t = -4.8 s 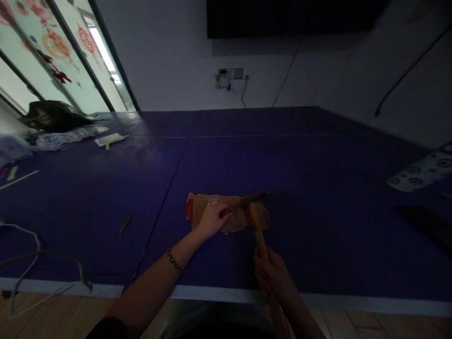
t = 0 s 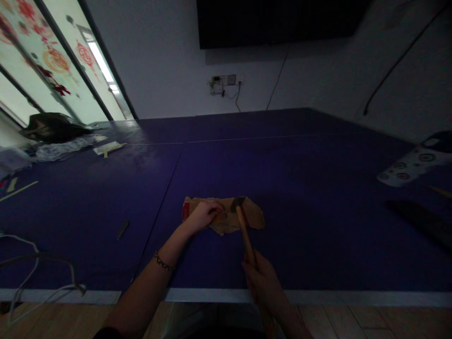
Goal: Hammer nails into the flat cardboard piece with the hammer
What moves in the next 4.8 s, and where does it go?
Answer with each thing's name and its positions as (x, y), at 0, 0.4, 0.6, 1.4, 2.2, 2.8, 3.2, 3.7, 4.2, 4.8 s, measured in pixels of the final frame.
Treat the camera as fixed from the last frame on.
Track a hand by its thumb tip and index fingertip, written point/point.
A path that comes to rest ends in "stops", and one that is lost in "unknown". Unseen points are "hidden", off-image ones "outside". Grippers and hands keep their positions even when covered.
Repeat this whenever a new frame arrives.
wooden-handled claw hammer: (247, 245) (248, 245) (247, 245) (248, 246) (248, 247) (248, 247) (248, 247) (248, 247) (250, 246) (236, 248)
left hand: (216, 213)/(225, 214) (219, 211)/(222, 212) (215, 206)/(218, 207) (221, 211)/(220, 214) (221, 217)/(222, 218) (221, 217)/(220, 219) (222, 218)/(222, 220) stops
right hand: (241, 261)/(244, 265) (241, 261)/(244, 265) (240, 261)/(244, 264) (241, 262)/(243, 264) (241, 263)/(243, 265) (241, 263)/(242, 265) (241, 263)/(243, 265) (241, 262)/(243, 266) (242, 260)/(244, 264) (235, 280)/(236, 285)

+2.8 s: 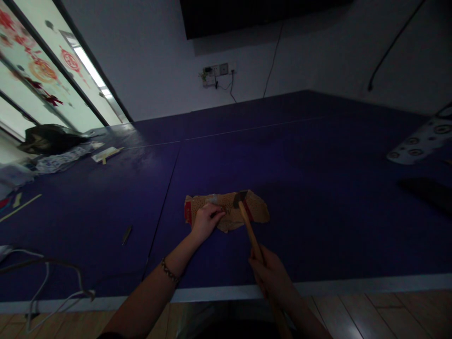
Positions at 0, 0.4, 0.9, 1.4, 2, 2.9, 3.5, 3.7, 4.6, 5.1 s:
wooden-handled claw hammer: (254, 242) (254, 242) (255, 241) (256, 241) (242, 245) (247, 241) (255, 240) (255, 240) (262, 241) (266, 242)
left hand: (224, 213)/(224, 215) (226, 215)/(226, 216) (225, 213)/(226, 215) (225, 214)/(227, 216) (227, 215)/(229, 217) (228, 216)/(230, 215) (230, 217)/(228, 212) (232, 215)/(231, 212) (232, 213)/(230, 216) (230, 220)/(225, 199)
right hand: (248, 258)/(250, 260) (248, 258)/(250, 260) (248, 257)/(250, 261) (249, 256)/(252, 259) (242, 277)/(244, 282) (244, 273)/(244, 275) (250, 272)/(250, 276) (251, 271)/(252, 277) unknown

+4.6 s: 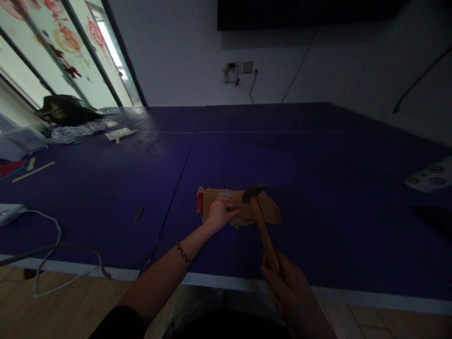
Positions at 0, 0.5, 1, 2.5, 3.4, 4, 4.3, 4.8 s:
small metal nail: hidden hidden hidden hidden (198, 212) (228, 203) (230, 208) (229, 208)
left hand: (241, 211)/(238, 212) (238, 216)/(235, 196) (192, 212)/(198, 206) (147, 228)/(152, 225) (195, 213)/(195, 214) (229, 205)/(225, 205) (230, 209)/(228, 209) (228, 210)/(229, 209)

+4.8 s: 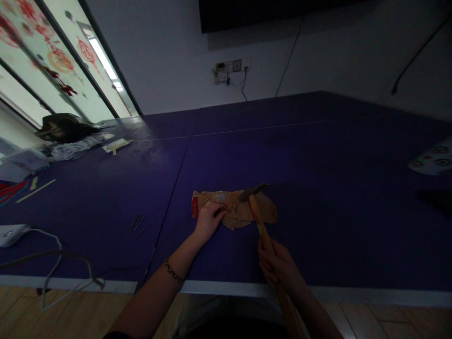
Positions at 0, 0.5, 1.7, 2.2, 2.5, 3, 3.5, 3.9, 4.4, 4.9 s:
wooden-handled claw hammer: (266, 240) (267, 240) (267, 240) (249, 242) stops
right hand: (256, 248)/(259, 250) (256, 249)/(260, 251) (256, 247)/(259, 250) (247, 275)/(248, 277) (245, 275)/(246, 274) (245, 276)/(245, 277) (245, 275)/(247, 277) (244, 275)/(245, 278) (243, 276)/(245, 281) (244, 272)/(244, 276)

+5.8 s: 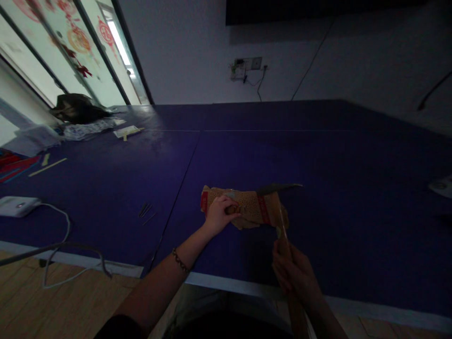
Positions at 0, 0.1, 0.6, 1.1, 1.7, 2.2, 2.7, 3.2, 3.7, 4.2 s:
wooden-handled claw hammer: (285, 245) (283, 245) (279, 244) (280, 244) (278, 241) stops
small metal nail: hidden hidden hidden hidden hidden (154, 227) (198, 223) (224, 203) (229, 210) (228, 210)
left hand: (240, 215)/(238, 209) (241, 215)/(239, 211) (241, 217)/(238, 207) (230, 218)/(229, 193) (154, 232)/(159, 223) (146, 235)/(154, 235) (196, 222)/(199, 224) (225, 206)/(223, 208) (228, 212)/(227, 213) (226, 212)/(226, 214)

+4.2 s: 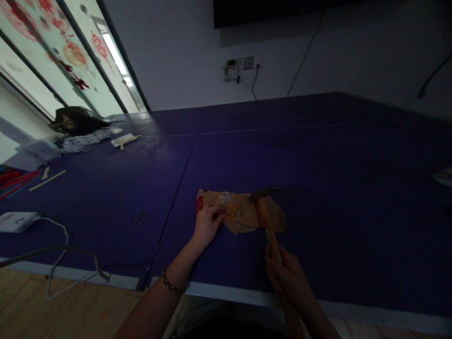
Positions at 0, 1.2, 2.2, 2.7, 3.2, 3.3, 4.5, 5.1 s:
wooden-handled claw hammer: (273, 244) (273, 244) (275, 245) (274, 245) (274, 245) (274, 245) (246, 246) (244, 245)
right hand: (262, 254)/(265, 256) (263, 255)/(263, 257) (263, 253)/(266, 256) (262, 254)/(265, 257) (262, 254)/(265, 257) (262, 254)/(265, 258) (247, 279)/(243, 280) (243, 277)/(244, 280)

